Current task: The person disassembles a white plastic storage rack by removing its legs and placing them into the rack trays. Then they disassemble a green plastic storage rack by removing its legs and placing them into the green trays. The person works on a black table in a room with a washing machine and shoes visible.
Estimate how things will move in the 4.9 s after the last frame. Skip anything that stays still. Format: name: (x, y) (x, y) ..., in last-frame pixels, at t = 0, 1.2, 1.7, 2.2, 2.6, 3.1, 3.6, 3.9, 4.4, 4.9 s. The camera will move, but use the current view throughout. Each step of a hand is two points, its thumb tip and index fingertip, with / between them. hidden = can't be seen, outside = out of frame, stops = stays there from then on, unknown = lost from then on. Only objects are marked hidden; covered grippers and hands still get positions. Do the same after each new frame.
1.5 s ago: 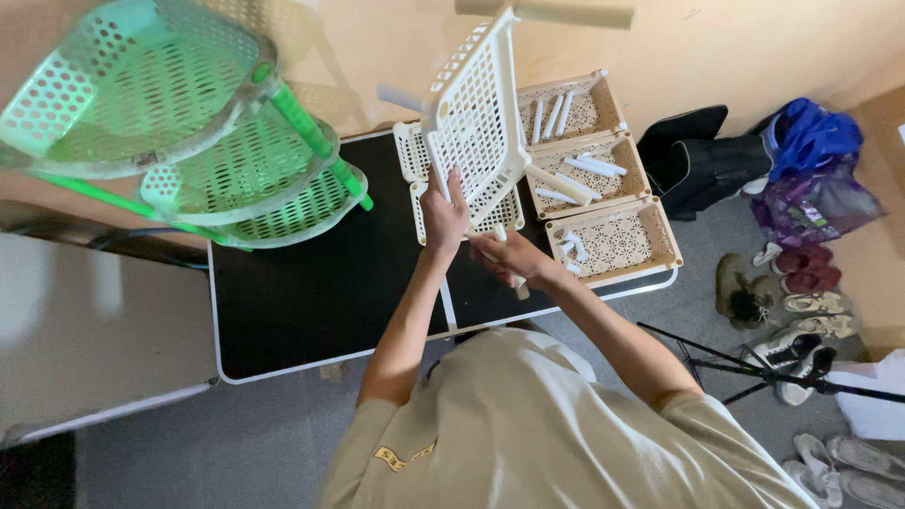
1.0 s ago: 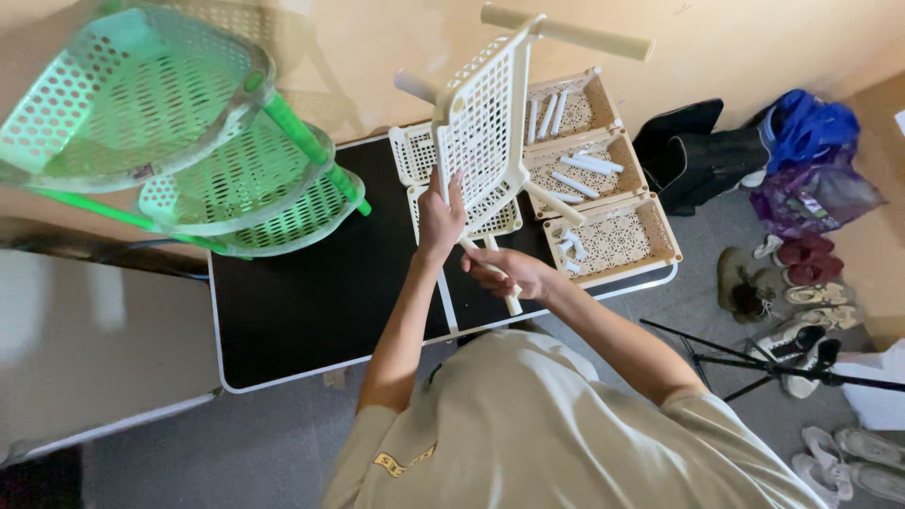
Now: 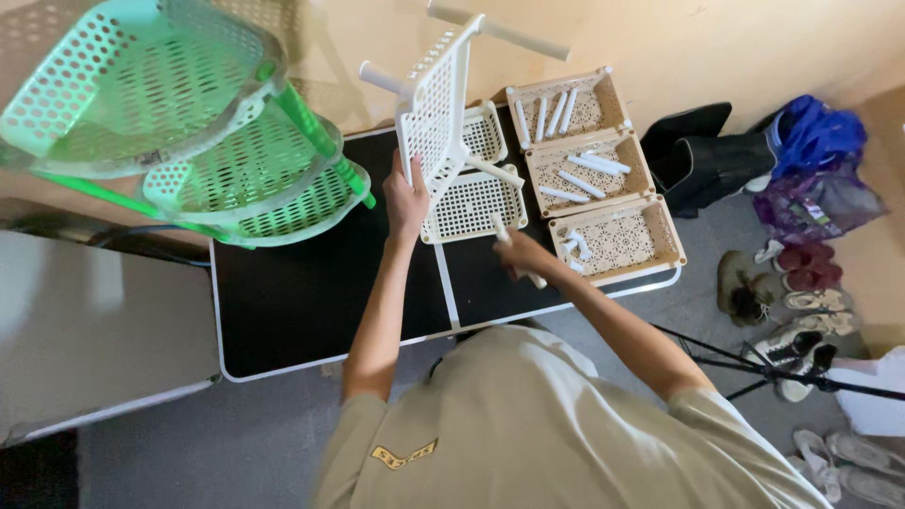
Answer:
white perforated tray: (436, 120) (439, 141) (453, 145) (466, 145) (459, 138) (479, 160) (429, 131) (495, 167) (491, 184) (467, 201)
long white plastic leg: (495, 171) (516, 204) (514, 209) (516, 218) (509, 205) (500, 208) (542, 188) (540, 198) (535, 219) hidden
long white plastic leg: (525, 40) (533, 70) (563, 86) (573, 92) (562, 77) (584, 122) (525, 71) (582, 174) (531, 215) (480, 235)
short white plastic leg: (380, 78) (366, 106) (391, 95) (412, 94) (400, 90) (452, 116) (380, 94) (462, 172) (427, 209) (390, 247)
short white plastic leg: (448, 13) (457, 35) (490, 39) (502, 45) (488, 39) (523, 74) (452, 33) (537, 112) (474, 158) (447, 192)
left hand: (417, 160)/(417, 152) (414, 177)/(413, 163) (426, 176)/(425, 162) (430, 176)/(428, 163) (430, 176)/(428, 163) (444, 188)/(443, 173) (405, 173)/(404, 162) (431, 209)/(437, 185) (456, 237)/(417, 197) (443, 219)/(445, 206)
right hand: (496, 251)/(498, 250) (503, 180)/(502, 202) (500, 190)/(499, 212) (494, 196)/(503, 216) (497, 197)/(510, 204) (494, 205)/(502, 216) (536, 187)/(543, 195) (566, 131)/(553, 160) (514, 186)/(510, 206) (472, 240)/(484, 244)

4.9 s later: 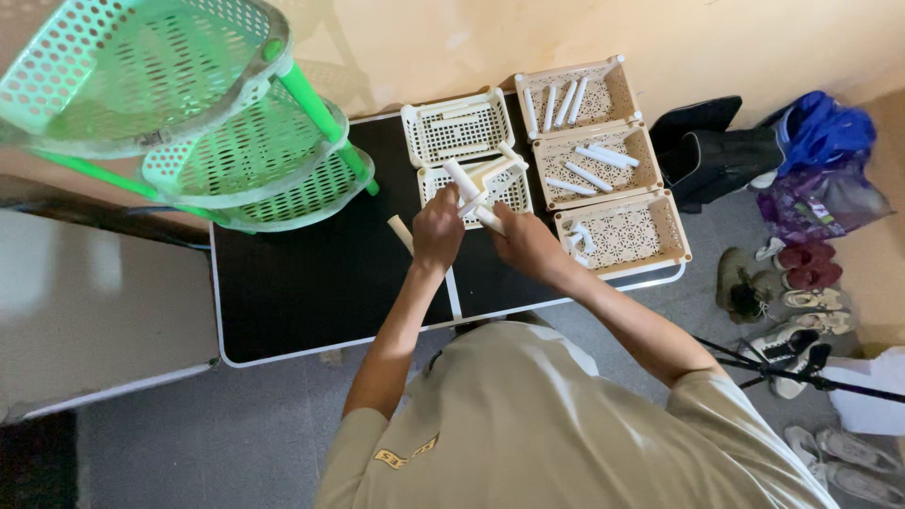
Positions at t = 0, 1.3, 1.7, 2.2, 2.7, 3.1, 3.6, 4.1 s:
white perforated tray: (481, 187) (464, 147) (434, 205) (447, 246) stops
long white plastic leg: (493, 222) (508, 212) (523, 225) hidden hidden hidden hidden hidden
short white plastic leg: (402, 232) (384, 193) hidden hidden hidden hidden hidden hidden
short white plastic leg: (461, 177) (425, 132) hidden hidden hidden hidden hidden hidden
short white plastic leg: hidden hidden hidden (520, 227) (521, 211) (520, 212) (515, 208) (533, 186)
left hand: (456, 204)/(458, 191) (431, 161)/(430, 141) (378, 223)/(378, 213) (393, 269)/(403, 263) (414, 265)/(424, 260) (415, 261)/(428, 260) (418, 261)/(430, 257) (419, 265)/(430, 265)
right hand: (485, 226)/(497, 230) (509, 218)/(516, 214) (509, 194)/(502, 201) (510, 192)/(500, 219) (530, 202)/(529, 210) (525, 201)/(520, 210) (528, 198)/(522, 203) (543, 188)/(540, 188)

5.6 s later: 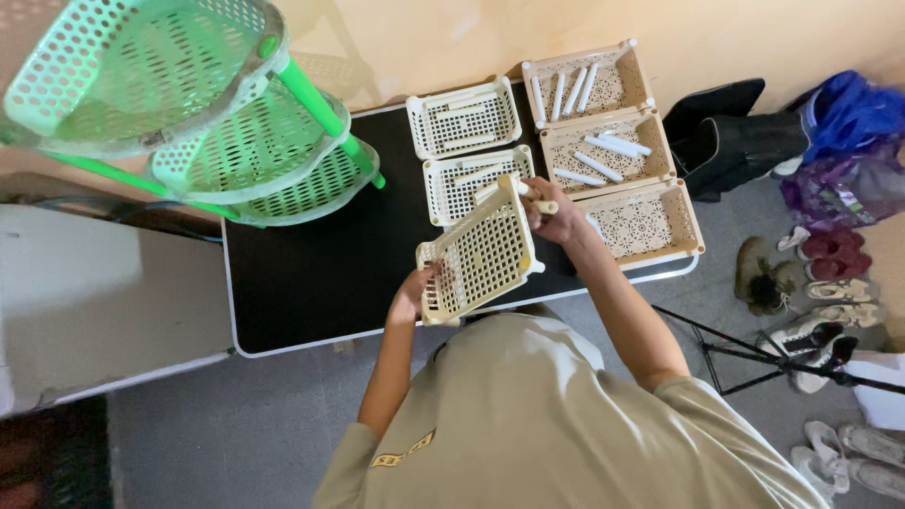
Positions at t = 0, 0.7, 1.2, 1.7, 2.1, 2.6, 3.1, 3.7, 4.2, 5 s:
white perforated tray: (478, 254) (478, 251) (480, 241) (492, 237) (514, 258) (530, 248) (538, 243) (537, 229) (541, 227) (536, 234)
short white plastic leg: (544, 206) (540, 207) (563, 199) (494, 225) (473, 265) hidden hidden hidden hidden hidden
left hand: (442, 256)/(454, 260) (448, 260)/(461, 266) (426, 238)/(434, 238) (438, 234)/(444, 234) (452, 231)/(461, 232) (426, 256)/(448, 251) (444, 234)/(457, 254) (435, 218)/(459, 227) (433, 212)/(455, 220) (442, 232)/(453, 224)
right hand: (525, 174)/(517, 190) (536, 173)/(532, 177) (571, 161)/(569, 166) (506, 200)/(508, 199) (497, 209)/(510, 206) (507, 183)/(517, 197) (523, 178)/(529, 195) (524, 162)/(534, 182) (529, 163)/(536, 183) (527, 169)/(533, 196)

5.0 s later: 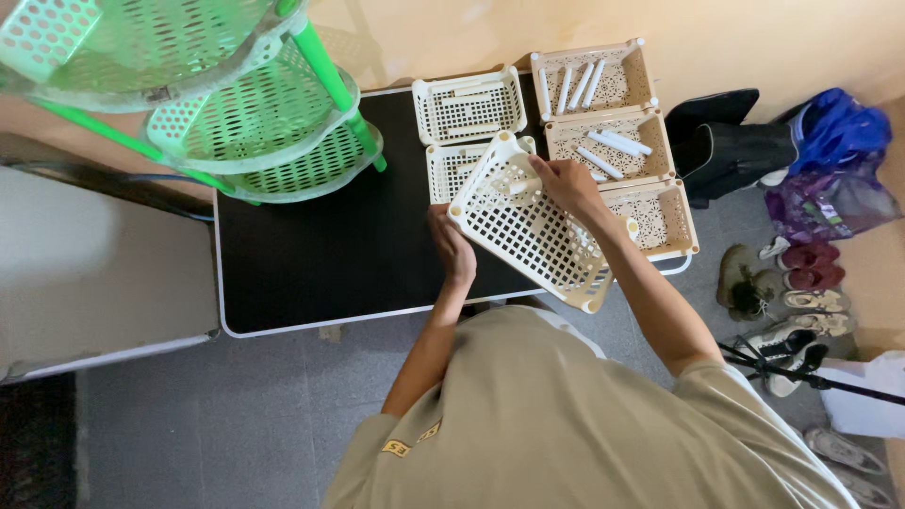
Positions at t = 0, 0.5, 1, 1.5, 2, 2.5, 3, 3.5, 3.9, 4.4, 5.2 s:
white perforated tray: (537, 226) (559, 220) (548, 219) (545, 221) (551, 226) (547, 228) (553, 230) (545, 240) (549, 226) (541, 229) (497, 247)
short white plastic leg: hidden (422, 203) (475, 185) hidden hidden hidden hidden hidden hidden hidden hidden
left hand: (445, 220)/(456, 213) (427, 204)/(426, 204) (490, 178)/(495, 163) (484, 154)/(507, 151) (473, 142)/(494, 149) (483, 138)/(494, 159) (481, 163)/(500, 170) (480, 161)/(493, 175) (475, 174)/(494, 183) (488, 223)/(487, 204) (446, 258)/(445, 266)
right hand: (532, 161)/(536, 188) (550, 156)/(557, 183) (529, 157)/(546, 189) (523, 165)/(534, 192) (526, 163)/(535, 185) (520, 166)/(526, 180) (529, 167)/(540, 194) (521, 178)/(530, 200) (530, 161)/(543, 192) (513, 173)/(528, 198) (536, 233)/(550, 216)

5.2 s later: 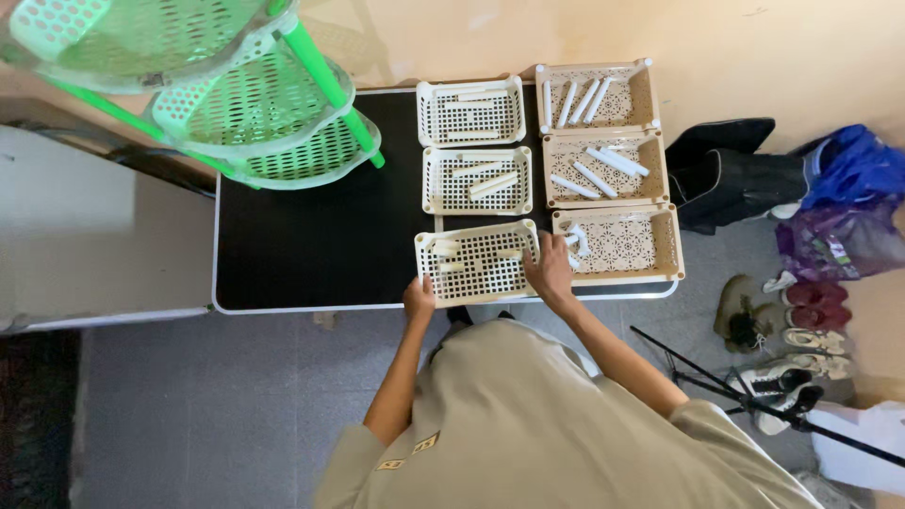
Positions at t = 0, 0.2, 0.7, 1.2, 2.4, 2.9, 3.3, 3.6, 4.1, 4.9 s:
white perforated tray: (478, 263) (485, 263) (494, 258) (417, 238) stops
green tiered rack: (252, 102) (252, 102) (252, 102) (252, 102) (207, 164) (192, 166) (244, 149) (229, 131) (154, 133) (197, 148)
green triangular tray: (149, 31) (149, 31) (149, 31) (149, 31) (50, 38) outside (7, 55) outside outside outside
left hand: (431, 267)/(431, 274) (437, 264)/(436, 270) (439, 256)/(426, 249) (329, 269)/(335, 264) (103, 96)/(67, 64) outside outside outside (27, 51)/outside outside
right hand: (523, 251)/(539, 235) (523, 276)/(543, 273) (530, 275)/(531, 282) (439, 202)/(444, 186) (136, 138)/(166, 155) (129, 103)/(169, 85) (179, 4)/(213, 24) outside/(196, 17) (131, 92)/(156, 80) (73, 55)/(118, 82)

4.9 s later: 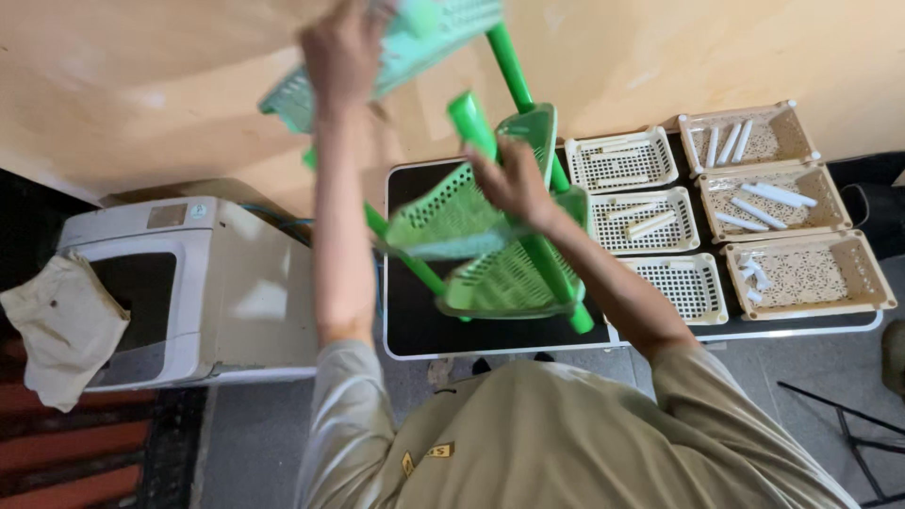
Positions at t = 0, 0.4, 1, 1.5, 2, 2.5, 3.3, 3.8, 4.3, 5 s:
green tiered rack: (481, 219) (508, 176) (505, 170) (507, 205) (514, 244) (587, 243) (767, 258) hidden hidden (650, 209)
green triangular tray: (389, 49) (447, 52) (438, 87) (458, 71) (443, 57) (382, 87) (494, 227) (503, 211) (493, 196) (469, 181)
left hand: (412, 31)/(403, 42) (427, 50)/(407, 97) (517, 95)/(493, 83) (496, 138)/(471, 113) (472, 62)/(444, 43) (303, 98)/(296, 82) (507, 282)/(502, 268) (461, 275)/(466, 259) (469, 262)/(473, 248) (565, 246)/(577, 237)
right hand: (468, 145)/(477, 165) (455, 176)/(469, 167) (453, 214)/(450, 194) (546, 139)/(540, 153) (526, 202)/(523, 205) (730, 219)/(697, 225) outside unknown

